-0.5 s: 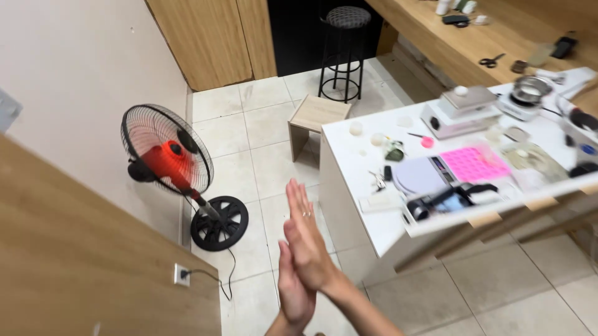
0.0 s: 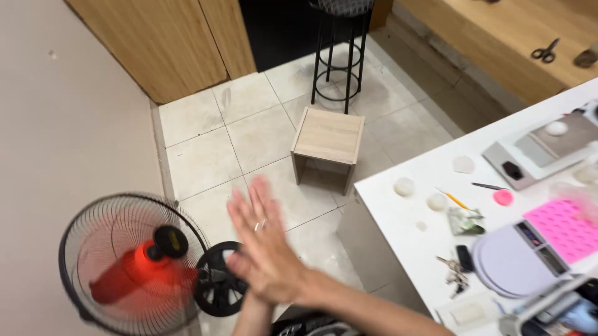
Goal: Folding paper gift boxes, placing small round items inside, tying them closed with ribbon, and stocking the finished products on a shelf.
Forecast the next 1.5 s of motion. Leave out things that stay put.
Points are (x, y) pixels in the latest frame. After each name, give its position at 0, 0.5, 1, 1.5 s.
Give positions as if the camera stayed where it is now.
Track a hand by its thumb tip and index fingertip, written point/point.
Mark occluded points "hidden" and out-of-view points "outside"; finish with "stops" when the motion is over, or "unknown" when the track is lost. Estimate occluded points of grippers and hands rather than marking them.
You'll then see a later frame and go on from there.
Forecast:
left hand: (238, 230)/(256, 197) (179, 83)/(213, 77) (185, 24)/(209, 31) (238, 18)/(257, 27)
right hand: (230, 256)/(237, 196) (145, 69)/(179, 48) (201, 22)/(217, 24) (242, 3)/(264, 14)

